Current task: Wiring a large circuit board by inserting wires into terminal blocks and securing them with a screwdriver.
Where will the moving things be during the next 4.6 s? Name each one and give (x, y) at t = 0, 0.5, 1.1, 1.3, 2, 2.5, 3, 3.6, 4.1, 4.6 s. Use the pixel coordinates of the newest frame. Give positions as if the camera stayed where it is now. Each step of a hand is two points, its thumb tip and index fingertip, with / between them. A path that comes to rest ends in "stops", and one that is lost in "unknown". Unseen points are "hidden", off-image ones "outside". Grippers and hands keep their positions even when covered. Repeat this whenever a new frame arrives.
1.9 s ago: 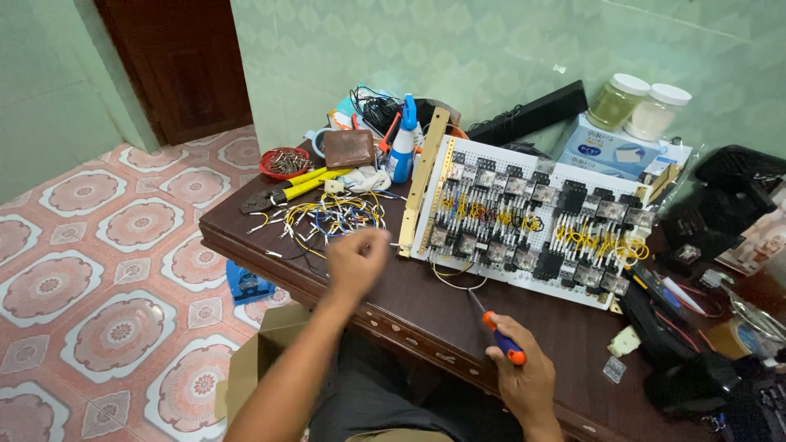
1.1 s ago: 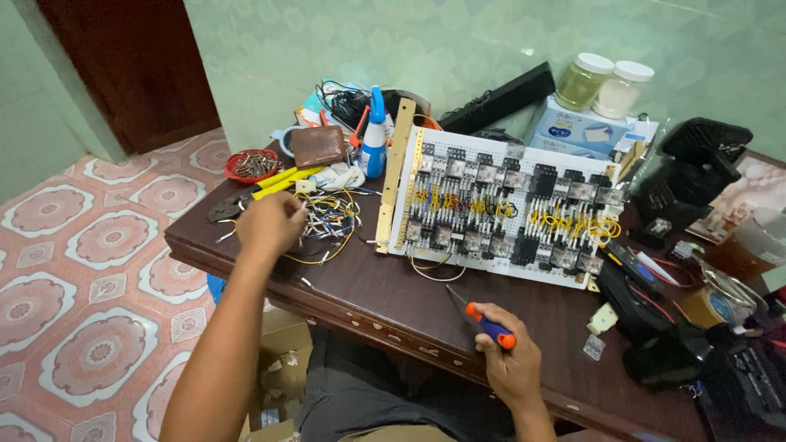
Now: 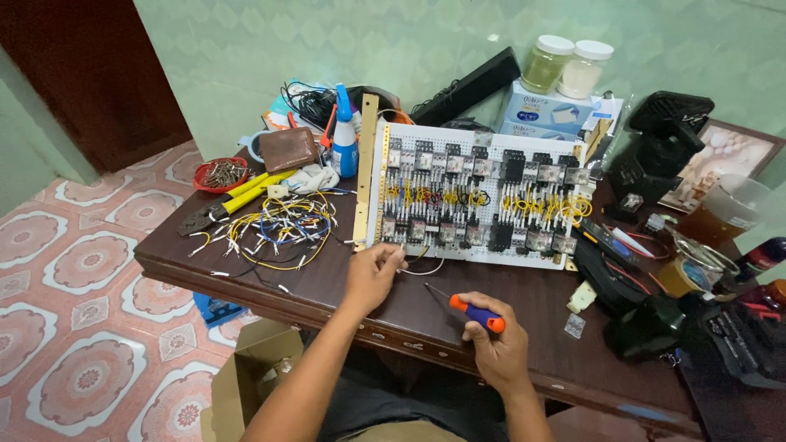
orange and blue screwdriver: (465, 308) (463, 292) (453, 295) (458, 288) (457, 290) (457, 292) (457, 294) (462, 290) (433, 258) (421, 237)
short blue wire with white ends: (404, 265) (407, 293) (426, 307) (432, 299) (427, 287) (410, 265) (404, 257) hidden hidden hidden
left hand: (402, 253)/(408, 258) (417, 284)/(420, 291) (420, 299)/(430, 302) (417, 291)/(422, 292) (416, 273)/(419, 279) (400, 254)/(399, 249) (404, 255)/(401, 251) (401, 247)/(399, 258) stops
right hand: (472, 325)/(471, 301) (462, 298)/(464, 294) (448, 296)/(444, 303) (456, 291)/(451, 296) (455, 289)/(449, 289) (457, 291)/(449, 297) (459, 293)/(450, 297) (464, 297)/(459, 296) (425, 264)/(424, 251) (410, 248)/(410, 237)

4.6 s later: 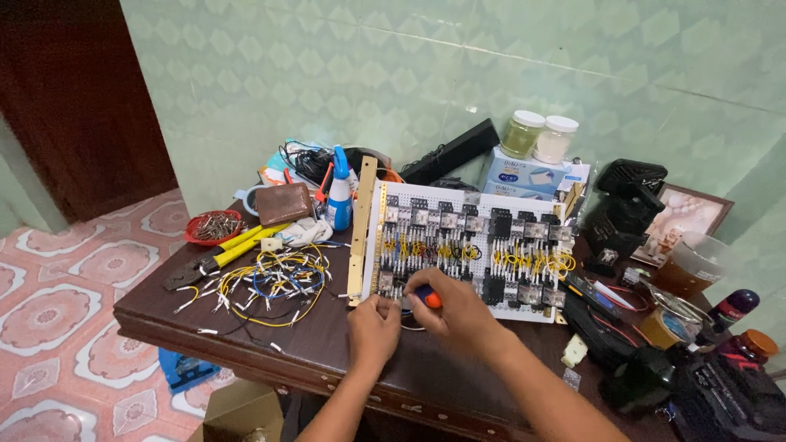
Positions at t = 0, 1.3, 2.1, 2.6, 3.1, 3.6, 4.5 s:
orange and blue screwdriver: (421, 291) (420, 317) (413, 304) (408, 296) stops
right hand: (411, 302)/(410, 291) (415, 335)/(417, 329) (393, 313)/(396, 297) (399, 312)/(393, 302) (407, 309)/(394, 303) (412, 311)/(391, 303) (409, 316)/(394, 309)

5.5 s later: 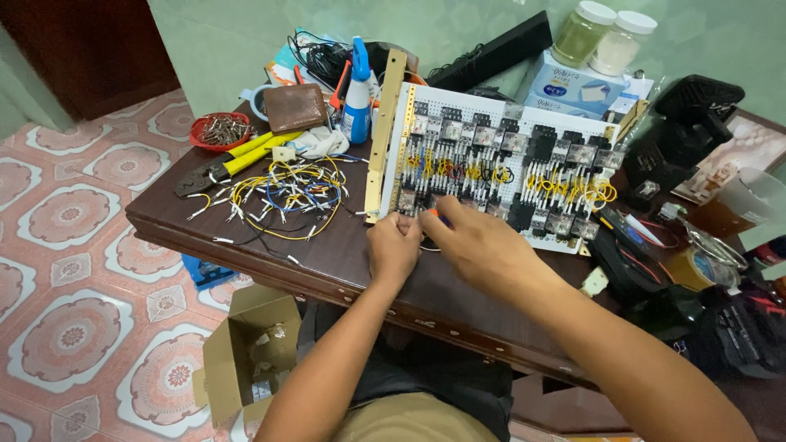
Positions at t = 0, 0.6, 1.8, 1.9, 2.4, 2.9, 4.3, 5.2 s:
orange and blue screwdriver: (436, 215) (436, 201) (432, 234) (434, 226) (508, 272) (506, 282) (470, 259) (449, 247)
left hand: (412, 223)/(413, 226) (414, 223)/(413, 227) (415, 226)/(415, 231) (415, 229)/(415, 232) (425, 241)/(422, 230) (419, 234)/(418, 238) stops
right hand: (442, 233)/(434, 222) (435, 228)/(438, 216) (416, 233)/(431, 225) (421, 231)/(432, 221) (540, 271)/(533, 271) (535, 279)/(527, 281) (472, 268)/(479, 260) (433, 243)/(440, 240)

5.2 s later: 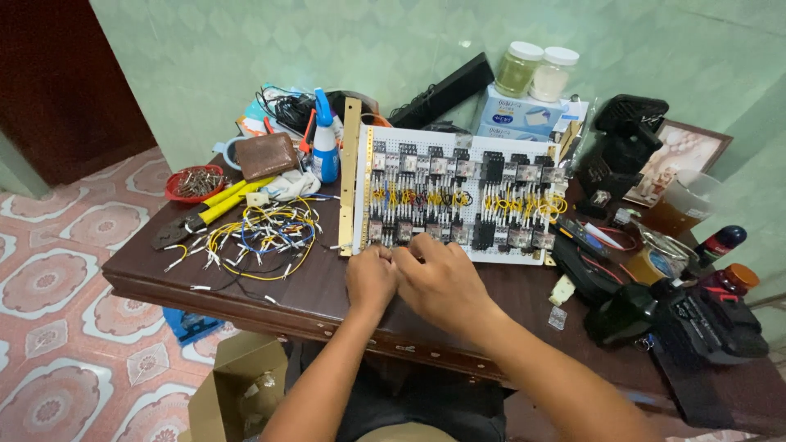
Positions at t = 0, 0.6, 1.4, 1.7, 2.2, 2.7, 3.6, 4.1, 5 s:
orange and blue screwdriver: (416, 270) (400, 263) (400, 257) (405, 255) (410, 254) (423, 253) (463, 278) (457, 280) (432, 266)
right hand: (401, 268)/(407, 264) (401, 272)/(394, 265) (401, 274)/(392, 264) (405, 273)/(384, 253) (405, 268)/(387, 250) (421, 260)/(416, 264) (472, 276)/(467, 273) (467, 280)/(463, 276) (429, 277)/(427, 274)

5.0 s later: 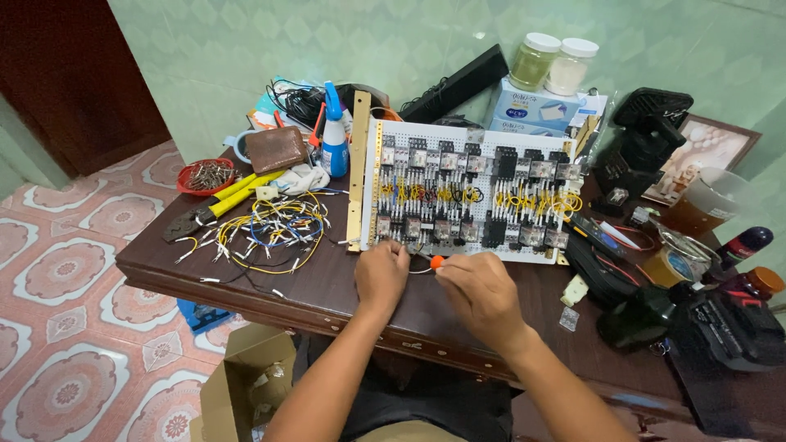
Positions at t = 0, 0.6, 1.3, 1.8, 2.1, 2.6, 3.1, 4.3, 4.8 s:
orange and blue screwdriver: (440, 263) (420, 254) (412, 275) (419, 269) (415, 271) (418, 271) (411, 268) (437, 291) (424, 293)
left hand: (404, 253)/(402, 259) (400, 253)/(400, 257) (389, 253)/(405, 266) (398, 254)/(406, 266) (392, 259)/(402, 255) (392, 259)/(403, 258) (391, 260)/(402, 262) (428, 278)/(446, 259) (418, 264)/(438, 282)
right hand: (437, 274)/(435, 271) (414, 266)/(413, 268) (404, 289)/(389, 256) (414, 281)/(402, 261) (407, 292)/(416, 260) (418, 287)/(407, 262) (406, 275)/(398, 256) (460, 289)/(458, 287) outside/(717, 302)

